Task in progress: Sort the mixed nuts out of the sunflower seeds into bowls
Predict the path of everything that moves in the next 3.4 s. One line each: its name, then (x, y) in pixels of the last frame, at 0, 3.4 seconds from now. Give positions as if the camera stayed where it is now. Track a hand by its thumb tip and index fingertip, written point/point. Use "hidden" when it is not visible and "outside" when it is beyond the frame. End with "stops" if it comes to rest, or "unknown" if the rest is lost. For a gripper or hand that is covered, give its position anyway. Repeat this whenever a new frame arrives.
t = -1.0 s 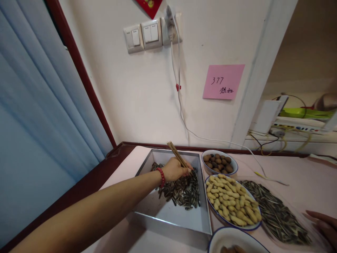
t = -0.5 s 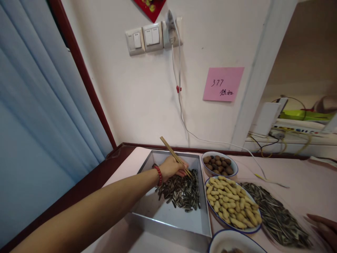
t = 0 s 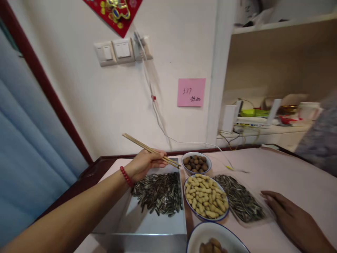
pair of wooden chopsticks: (151, 150) (143, 149)
left hand: (166, 155)/(167, 155) (159, 157)/(157, 159)

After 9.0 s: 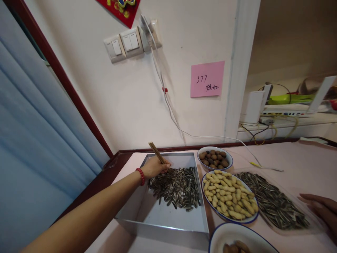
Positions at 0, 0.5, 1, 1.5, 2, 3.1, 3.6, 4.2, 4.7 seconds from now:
pair of wooden chopsticks: (160, 157) (157, 154) (153, 146) (230, 140) (165, 138) (161, 158) (160, 157) (161, 159) (156, 154)
left hand: (170, 166)/(171, 167) (170, 162)/(169, 163) (165, 151)/(168, 153) (253, 150)/(254, 154) (188, 144)/(188, 147) (173, 169)/(174, 167) (174, 166)/(171, 167) (175, 169)/(175, 169) (169, 161)/(170, 163)

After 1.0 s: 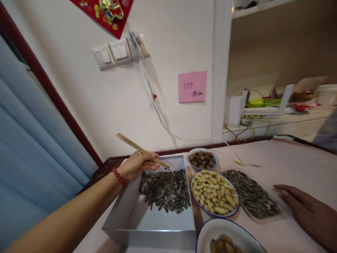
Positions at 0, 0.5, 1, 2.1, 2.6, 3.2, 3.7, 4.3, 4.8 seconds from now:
pair of wooden chopsticks: (143, 151) (213, 142) (154, 143) (152, 163) (151, 162) (152, 163) (147, 159) (174, 150) (148, 163)
left hand: (156, 156)/(158, 157) (232, 150)/(234, 153) (175, 148)/(176, 150) (164, 173)/(165, 171) (165, 169)/(162, 171) (166, 173)/(166, 173) (160, 166)/(161, 167) (193, 156)/(197, 158) (170, 176)/(168, 175)
right hand: (281, 192)/(273, 190) (280, 188)/(270, 184) (280, 191)/(272, 187) (283, 193)/(275, 190) (281, 192)/(274, 191) (282, 192)/(274, 190) (283, 192)/(276, 192) (279, 188)/(271, 187) (277, 188)/(268, 187)

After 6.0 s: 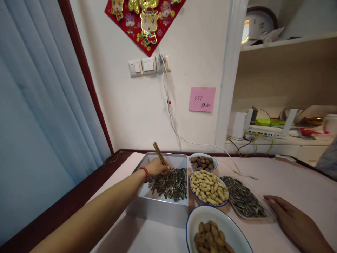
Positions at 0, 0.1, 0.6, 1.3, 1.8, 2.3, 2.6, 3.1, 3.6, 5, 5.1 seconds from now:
pair of wooden chopsticks: (162, 158) (162, 159) (163, 158) (163, 159) (162, 159) (163, 160) (162, 159) (155, 152) (202, 144) (163, 162) (162, 162)
left hand: (172, 169)/(171, 169) (172, 169)/(171, 169) (172, 169)/(171, 169) (171, 169)/(170, 170) (170, 169)/(170, 169) (172, 168)/(172, 169) (172, 167)/(171, 169) (167, 156)/(167, 157) (216, 152)/(217, 153) (171, 173)/(171, 172) (171, 173)/(171, 172)
right hand: (268, 199)/(263, 199) (268, 199)/(264, 199) (269, 200)/(265, 201) (269, 200)/(265, 200) (269, 200)/(265, 200) (269, 201)/(265, 200) (269, 201)/(266, 201) (267, 198)/(263, 198) (262, 192)/(260, 195) (266, 198)/(263, 198) (266, 198)/(263, 198)

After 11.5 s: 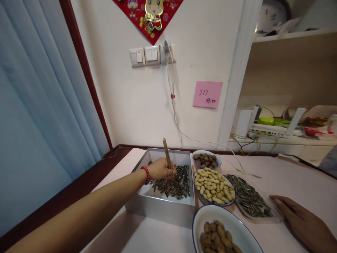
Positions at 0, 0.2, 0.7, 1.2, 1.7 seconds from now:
left hand: (176, 174)/(175, 174) (176, 173)/(174, 173) (174, 172)/(173, 171) (173, 168)/(171, 168) (177, 171)/(177, 170)

